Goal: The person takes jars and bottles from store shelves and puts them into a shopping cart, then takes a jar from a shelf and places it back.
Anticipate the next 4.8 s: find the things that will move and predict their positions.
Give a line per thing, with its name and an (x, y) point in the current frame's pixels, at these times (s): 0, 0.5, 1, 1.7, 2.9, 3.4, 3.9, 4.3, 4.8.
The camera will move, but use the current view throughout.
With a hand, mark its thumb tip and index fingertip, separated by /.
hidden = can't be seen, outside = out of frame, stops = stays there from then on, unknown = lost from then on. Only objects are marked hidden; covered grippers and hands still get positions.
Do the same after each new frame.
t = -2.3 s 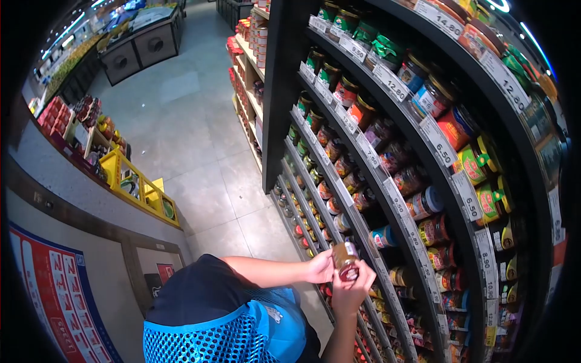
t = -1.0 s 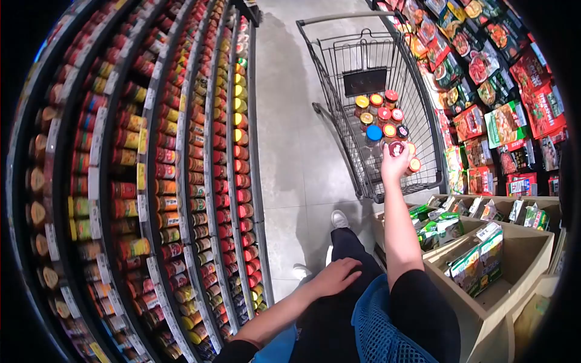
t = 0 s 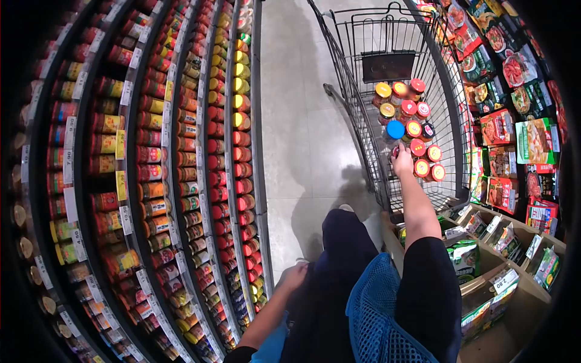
left hand: (306, 267)/(305, 265) (297, 279)/(297, 278) (279, 305)/(280, 302) (269, 354)/(272, 352) outside outside outside outside outside
right hand: (394, 159)/(401, 143) (392, 165)/(396, 152) (392, 170)/(395, 172) (284, 272)/(288, 265) outside outside outside outside outside

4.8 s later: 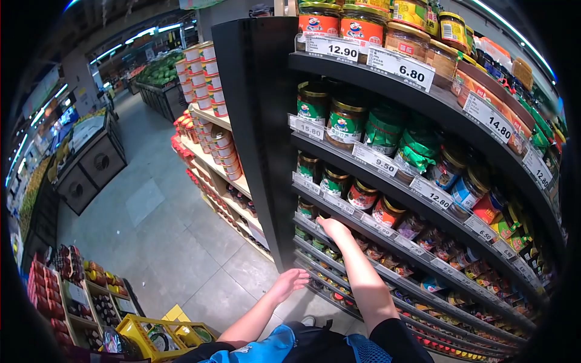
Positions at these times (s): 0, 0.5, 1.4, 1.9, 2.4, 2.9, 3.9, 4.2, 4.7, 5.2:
green-label jar with gold lid: (322, 217) (324, 222) (325, 230) (319, 264) (353, 308) (392, 342) outside outside hidden hidden
left hand: (298, 270)/(305, 272) (303, 269)/(310, 271) (309, 272)/(315, 273) (306, 255)/(324, 258) (352, 314)/(361, 314) (389, 349)/(392, 347) outside outside unknown
right hand: (317, 218)/(329, 213) (318, 227)/(328, 222) (322, 239)/(330, 218) (320, 279)/(331, 259) (350, 314)/(365, 294) (390, 345)/(408, 329) outside unknown

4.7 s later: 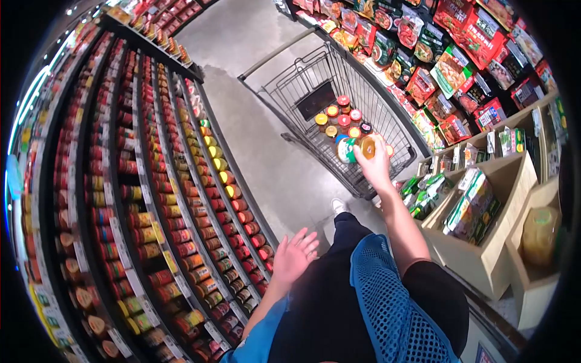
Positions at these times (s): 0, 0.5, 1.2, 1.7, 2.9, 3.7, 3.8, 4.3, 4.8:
green-label jar with gold lid: (356, 150) (363, 166) (361, 170) (363, 169) (343, 134) outside outside outside outside
left hand: (285, 236)/(307, 229) (282, 205)/(298, 199) (301, 203)/(314, 201) (306, 201)/(318, 199) (300, 252)/(311, 245) outside/(294, 355) outside outside outside
right hand: (354, 152)/(367, 140) (358, 172)/(367, 161) (356, 174)/(367, 165) (357, 177)/(374, 165) (340, 139)/(348, 123) outside outside outside outside

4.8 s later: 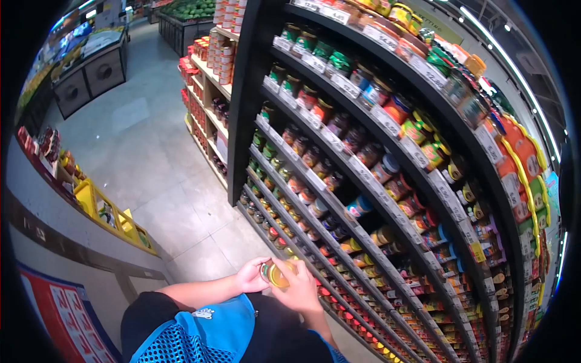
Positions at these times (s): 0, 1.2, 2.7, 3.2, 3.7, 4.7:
green-label jar with gold lid: (275, 273) (251, 143) (274, 124) (278, 125) (276, 123) hidden
left hand: (269, 259)/(283, 262) (244, 139)/(257, 140) (263, 121)/(271, 123) (263, 118)/(270, 117) (262, 116)/(272, 118) (251, 110)/(261, 113)
right hand: (275, 285)/(278, 261) (248, 141)/(249, 124) (268, 123)/(269, 114) (273, 119)/(284, 119) (273, 117)/(279, 118) (261, 120)/(262, 117)

